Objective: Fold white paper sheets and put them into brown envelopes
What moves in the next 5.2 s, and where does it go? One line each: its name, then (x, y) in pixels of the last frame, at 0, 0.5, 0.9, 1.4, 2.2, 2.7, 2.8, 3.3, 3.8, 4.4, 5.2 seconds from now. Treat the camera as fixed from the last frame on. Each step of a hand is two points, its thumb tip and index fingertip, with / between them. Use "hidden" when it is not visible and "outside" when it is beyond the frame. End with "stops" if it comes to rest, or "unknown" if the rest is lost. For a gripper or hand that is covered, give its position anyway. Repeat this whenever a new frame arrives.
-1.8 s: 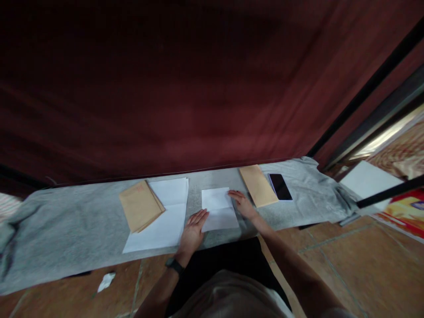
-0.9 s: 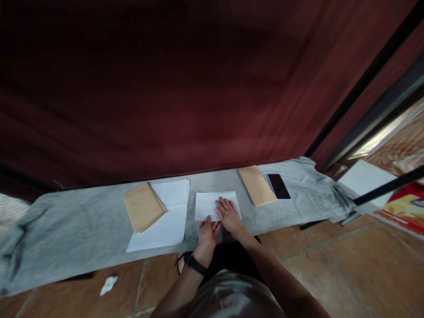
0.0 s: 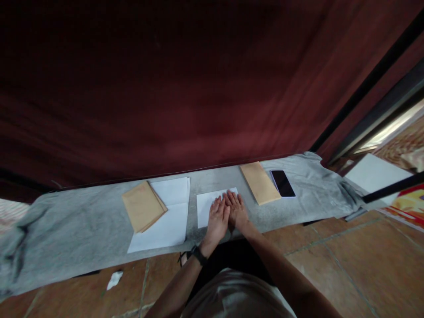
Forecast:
folded white paper sheet: (217, 207) (220, 207) (218, 207) (217, 204) (225, 211) (224, 206) (224, 205) (223, 201) (223, 199) stops
left hand: (229, 209)/(227, 204) (214, 203)/(207, 195) (208, 212)/(203, 205) (205, 207)/(204, 207) (214, 236)/(222, 226) (212, 221)/(213, 221) (211, 216)/(212, 218) (211, 204)/(210, 207) (210, 199)/(208, 201) (210, 198)/(207, 199) (228, 210)/(224, 198)
right hand: (227, 209)/(223, 197) (224, 206)/(225, 195) (225, 206)/(228, 194) (230, 202)/(230, 193) (247, 228)/(234, 220) (240, 217)/(239, 218) (240, 213)/(239, 214) (238, 203)/(240, 195) (236, 196)/(238, 191) (224, 210)/(222, 198) (226, 212)/(222, 199)

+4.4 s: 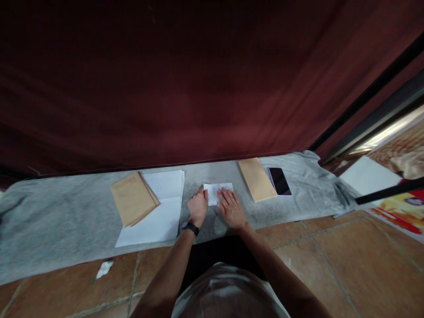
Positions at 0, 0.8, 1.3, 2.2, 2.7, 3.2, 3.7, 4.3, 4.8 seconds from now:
left hand: (206, 192)/(202, 193) (223, 206)/(220, 193) (216, 206)/(214, 193) (216, 206)/(213, 193) (217, 206)/(214, 193) (228, 209)/(217, 191) (211, 199)/(210, 195) (210, 200)/(207, 187) (218, 211)/(217, 199)
right hand: (219, 205)/(218, 193) (220, 208)/(217, 194) (228, 199)/(228, 188) (225, 188)/(224, 180) (227, 188)/(224, 184) (225, 191)/(223, 189) (224, 206)/(218, 200) (220, 208)/(219, 197) (219, 203)/(215, 194)

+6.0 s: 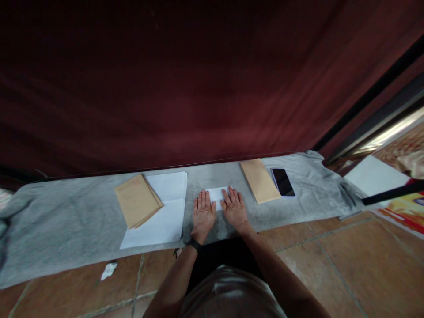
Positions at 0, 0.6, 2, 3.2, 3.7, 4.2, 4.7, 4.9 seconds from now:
folded white paper sheet: (218, 199) (220, 197) (219, 199) (220, 199) (220, 199) (225, 203) stops
left hand: (214, 204)/(208, 193) (212, 205)/(208, 193) (227, 226)/(223, 210) (213, 221)/(215, 210) (208, 216)/(216, 211) (214, 202)/(214, 204) (214, 206)/(213, 208) (211, 206)/(212, 201)
right hand: (223, 203)/(224, 191) (216, 203)/(214, 193) (227, 201)/(228, 190) (233, 220)/(232, 206) (232, 219)/(232, 206) (239, 201)/(237, 200) (239, 196)/(238, 194) (232, 202)/(233, 191)

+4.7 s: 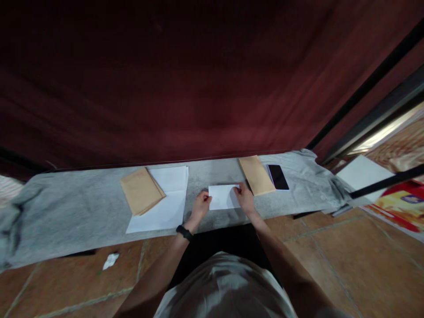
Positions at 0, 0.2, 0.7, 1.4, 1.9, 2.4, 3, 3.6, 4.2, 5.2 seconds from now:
left hand: (213, 197)/(212, 198) (210, 197)/(211, 193) (222, 199)/(220, 190) (218, 202)/(212, 190) (217, 202)/(212, 191) (217, 202)/(211, 190) (226, 219)/(222, 205) (227, 201)/(227, 190) (218, 204)/(214, 193) (211, 203)/(204, 191)
right hand: (236, 188)/(235, 187) (230, 193)/(230, 184) (223, 202)/(220, 190) (229, 200)/(230, 189) (234, 200)/(236, 189) (229, 206)/(231, 194) (231, 206)/(234, 194) (231, 206)/(234, 194) (221, 210)/(224, 198) (235, 207)/(232, 197)

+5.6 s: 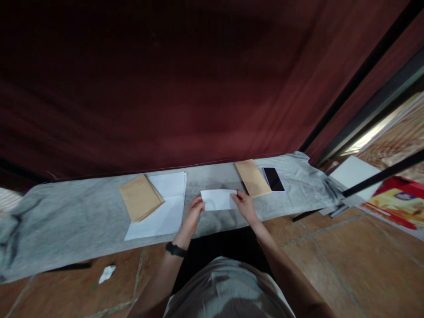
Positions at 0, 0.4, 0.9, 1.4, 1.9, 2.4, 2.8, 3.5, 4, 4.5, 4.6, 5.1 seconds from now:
brown envelope: (140, 198) (140, 198) (140, 198) (140, 198) (140, 198) (138, 199) (157, 193) (180, 193) stops
left hand: (204, 203)/(207, 201) (208, 204)/(208, 209) (208, 207)/(207, 204) (183, 204)/(181, 200) (138, 212)/(129, 213) (131, 211)/(123, 212) (166, 200)/(157, 207) (220, 215)/(215, 201) (224, 220)/(217, 202) (225, 222)/(220, 203) (225, 222)/(220, 203) (219, 220)/(219, 203)
right hand: (232, 195)/(232, 199) (233, 194)/(231, 191) (217, 209)/(214, 199) (215, 212)/(215, 200) (215, 212)/(215, 200) (215, 212)/(215, 200) (215, 212)/(215, 200) (219, 212)/(215, 201) (221, 211)/(217, 199) (230, 210)/(230, 198) (232, 209)/(231, 197) (219, 221)/(219, 207)

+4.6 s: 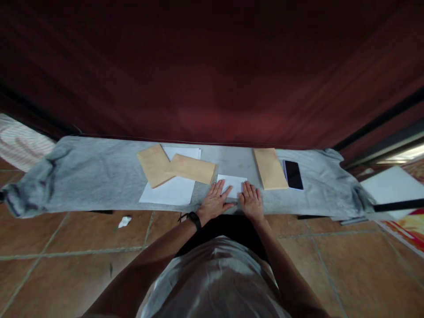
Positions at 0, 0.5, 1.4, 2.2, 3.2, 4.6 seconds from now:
left hand: (233, 206)/(232, 187) (227, 203)/(230, 186) (235, 211)/(233, 195) (227, 211)/(229, 195) (232, 191)/(230, 178) (230, 200)/(232, 187)
right hand: (242, 195)/(244, 184) (228, 204)/(230, 191) (238, 205)/(241, 192) (229, 208)/(231, 194) (239, 203)/(239, 191) (240, 190)/(243, 179)

